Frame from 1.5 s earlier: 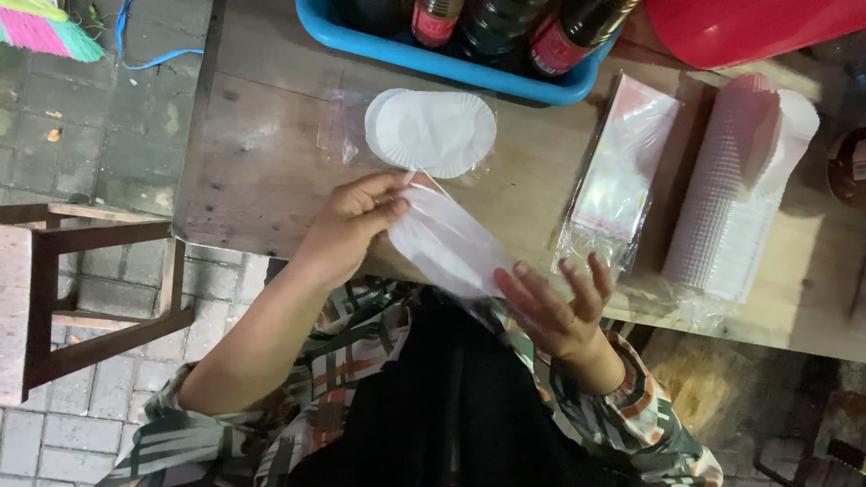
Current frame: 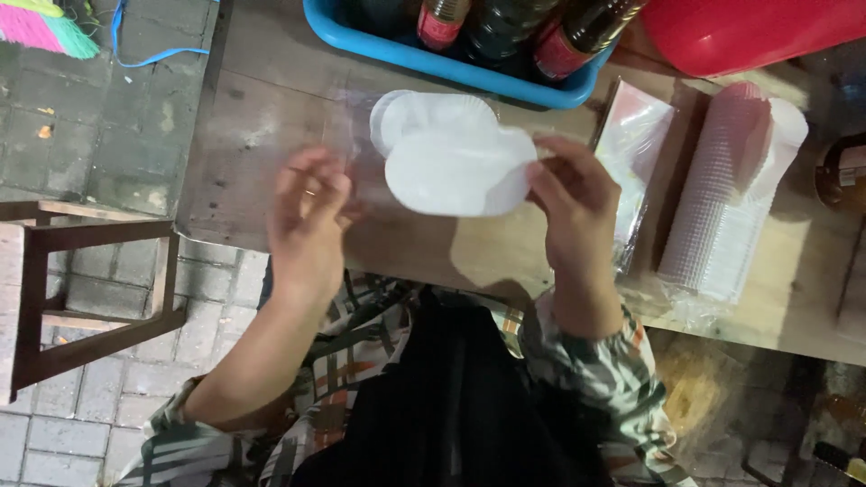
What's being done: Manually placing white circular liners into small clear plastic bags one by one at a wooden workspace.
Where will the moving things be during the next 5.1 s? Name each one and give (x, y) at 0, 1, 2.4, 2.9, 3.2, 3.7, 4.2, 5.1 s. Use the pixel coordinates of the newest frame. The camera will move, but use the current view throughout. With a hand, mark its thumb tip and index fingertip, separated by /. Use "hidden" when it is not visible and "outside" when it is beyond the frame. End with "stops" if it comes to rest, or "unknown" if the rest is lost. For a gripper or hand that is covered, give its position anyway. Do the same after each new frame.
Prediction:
white liner in clear bag: (457, 172) (433, 133) (437, 136) (437, 128) (431, 87) (444, 112) (448, 140) (433, 131)
stack of bagged white liners: (422, 116) (422, 116) (455, 142) (450, 134) (447, 93) (454, 116) (452, 142) (427, 132)
left hand: (346, 176)/(330, 157) (336, 146)/(311, 91) (418, 178)/(457, 88) (411, 169)/(458, 81) (412, 137)/(442, 17) (420, 159)/(473, 53) (425, 192)/(467, 119) (511, 303)/(539, 261)
right hand: (527, 165)/(536, 144) (498, 150)/(518, 108) (663, 332)/(669, 319) (661, 332)/(670, 320) (665, 328)/(672, 319) (661, 323)/(669, 312) (664, 329)/(679, 320) (587, 276)/(603, 256)

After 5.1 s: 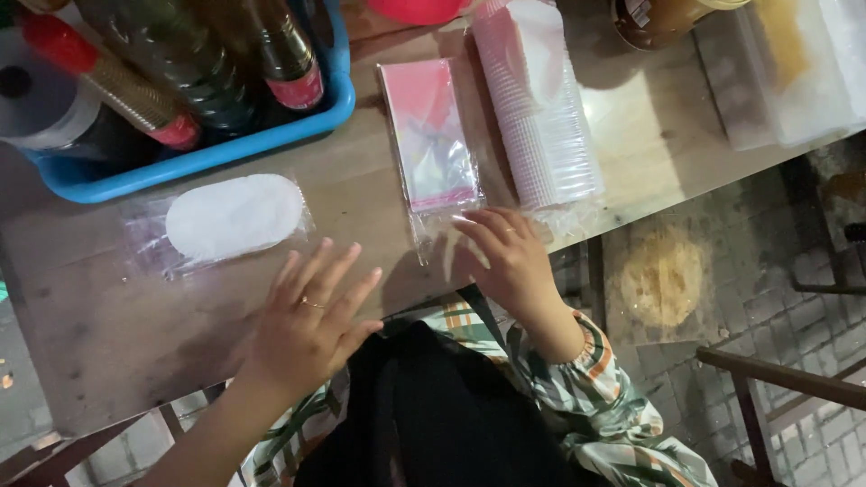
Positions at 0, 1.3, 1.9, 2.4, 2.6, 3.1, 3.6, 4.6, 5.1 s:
small clear plastic bag: hidden (450, 217) (473, 282) (443, 277) (412, 262) (412, 260) (405, 258) (415, 262) (410, 266)
left hand: (383, 323)/(380, 275) (453, 296)/(426, 237) (399, 288)/(378, 234) (384, 281)/(373, 230) (360, 276)/(337, 233) (354, 286)/(327, 234) (341, 273)/(332, 237) (355, 270)/(355, 256) (348, 270)/(346, 252)
right hand: (459, 249)/(456, 225) (441, 229)/(434, 211) (488, 319)/(483, 316) (507, 270)/(512, 268) (497, 269)/(492, 254) (471, 264)/(478, 235) (469, 261)/(479, 238) (469, 257)/(478, 233) (461, 262)/(470, 234)

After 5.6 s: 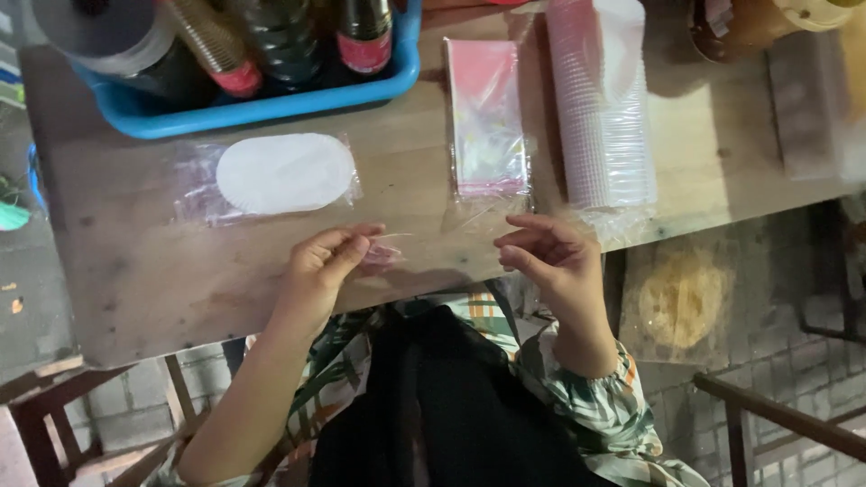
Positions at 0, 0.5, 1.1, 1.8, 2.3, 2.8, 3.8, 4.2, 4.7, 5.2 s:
small clear plastic bag: (436, 250) (444, 241) (444, 259) (432, 258) (407, 243) (410, 246) (445, 223) (455, 221) stops
left hand: (377, 243)/(389, 231) (379, 247)/(385, 226) (379, 260)/(383, 257) (361, 264)/(355, 230) (343, 256)/(321, 208) (353, 268)/(322, 214) (500, 261)/(497, 184) (487, 234)/(480, 172) (475, 229)/(452, 153) (463, 229)/(442, 156)
right hand: (496, 252)/(509, 217) (506, 255)/(514, 221) (509, 247)/(516, 223) (503, 253)/(515, 220) (484, 243)/(498, 202) (480, 254)/(497, 206) (492, 218)/(512, 153) (505, 236)/(528, 162) (594, 101)/(632, 41) (600, 89)/(608, 88)

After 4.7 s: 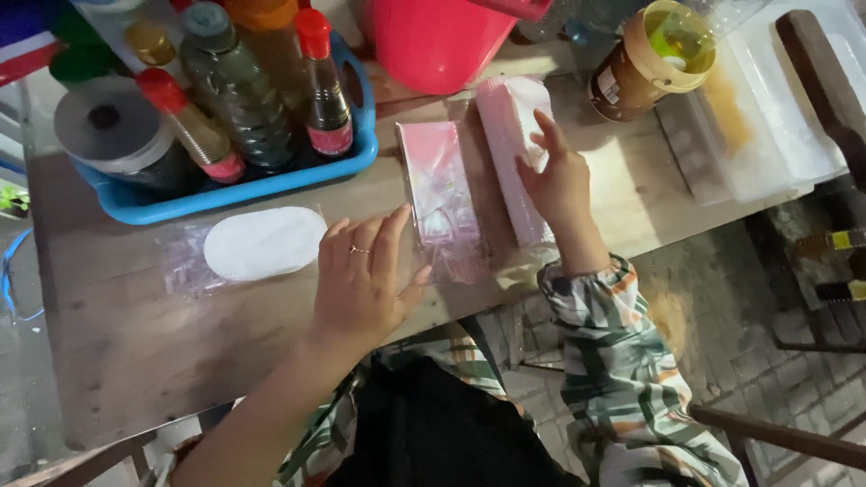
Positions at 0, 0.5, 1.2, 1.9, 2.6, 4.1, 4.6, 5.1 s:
small clear plastic bag: (419, 264) (415, 262) (424, 275) (426, 285) (426, 280) (365, 283) (383, 280) (369, 274)
white oval paper liner: hidden (532, 129) (527, 135) (522, 141) (528, 142) (491, 255) (498, 272) (495, 255)
left hand: (432, 268)/(405, 208) (422, 270)/(397, 211) (431, 283)/(404, 228) (427, 288)/(400, 233) (429, 287)/(402, 235) (424, 284)/(405, 217) (443, 301)/(426, 238) (419, 280)/(398, 210)
right hand: (521, 160)/(539, 114) (527, 151)/(533, 149) (528, 170)/(527, 161) (537, 176)/(523, 166) (567, 154)/(555, 142) (524, 256)/(517, 240) (536, 268)/(543, 247) (522, 258)/(525, 234)

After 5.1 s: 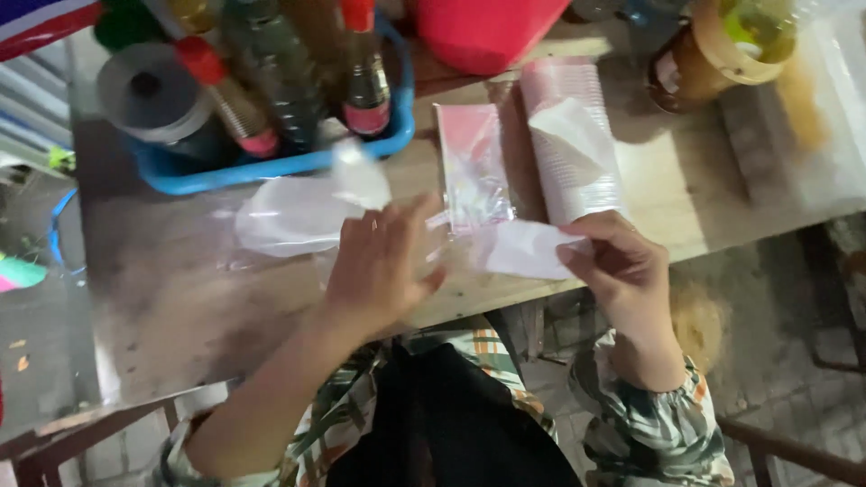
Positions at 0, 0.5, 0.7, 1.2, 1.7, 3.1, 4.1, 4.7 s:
white liner in clear bag: (357, 173) (357, 173) (357, 173) (357, 173) (432, 168) (353, 210) (305, 223) (305, 223)
small clear plastic bag: (395, 260) (350, 230) (299, 248) (198, 297) (247, 272) (190, 327) (262, 316) (387, 303)
white oval paper liner: (528, 250) (483, 238) (498, 257) (472, 234) (469, 232) (407, 224) (440, 232) (501, 252)
left hand: (445, 269)/(429, 196) (404, 237)/(362, 159) (360, 265)/(305, 174) (156, 236)/(219, 229) (238, 192)/(271, 216) (164, 267)/(203, 248) (259, 285)/(262, 287) (392, 267)/(393, 269)
right hand: (556, 255)/(562, 230) (505, 239)/(501, 200) (521, 238)/(504, 205) (495, 221)/(475, 182) (496, 215)/(472, 170) (436, 185)/(384, 202) (471, 203)/(448, 194) (538, 240)/(542, 205)

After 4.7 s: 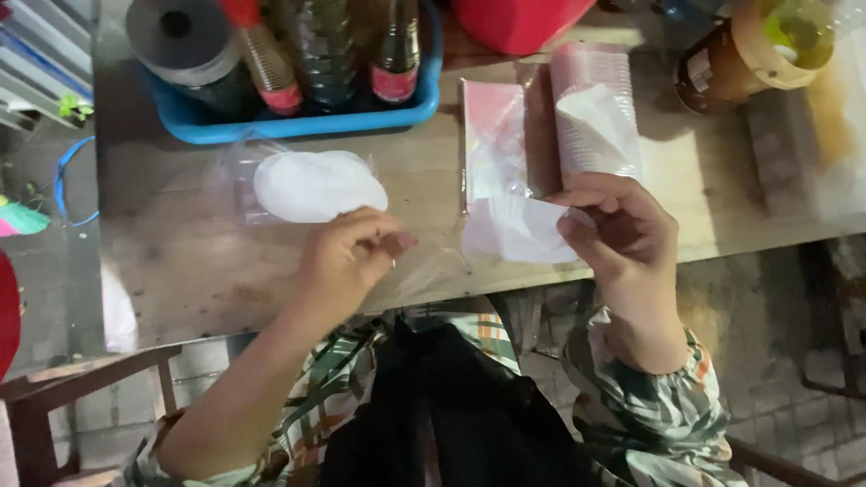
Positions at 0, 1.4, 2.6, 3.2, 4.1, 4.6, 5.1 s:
white liner in clear bag: (322, 187) (333, 171) (313, 189) (311, 181) stops
small clear plastic bag: (399, 273) (261, 255) (239, 170) (242, 158) (364, 254) (365, 258) (358, 247)
white oval paper liner: (521, 230) (419, 227) (396, 237) (415, 236) (479, 225) (453, 196) (459, 193)
left hand: (407, 237)/(408, 240) (231, 242)/(238, 260) (231, 166)/(236, 181) (217, 157)/(232, 170) (374, 213)/(373, 212) (392, 228)/(395, 224) (372, 203)/(374, 167)
right hand: (560, 220)/(567, 185) (435, 201)/(399, 159) (412, 213)/(372, 184) (436, 215)/(399, 168) (502, 215)/(495, 170) (477, 187)/(467, 158) (481, 186)/(468, 162)

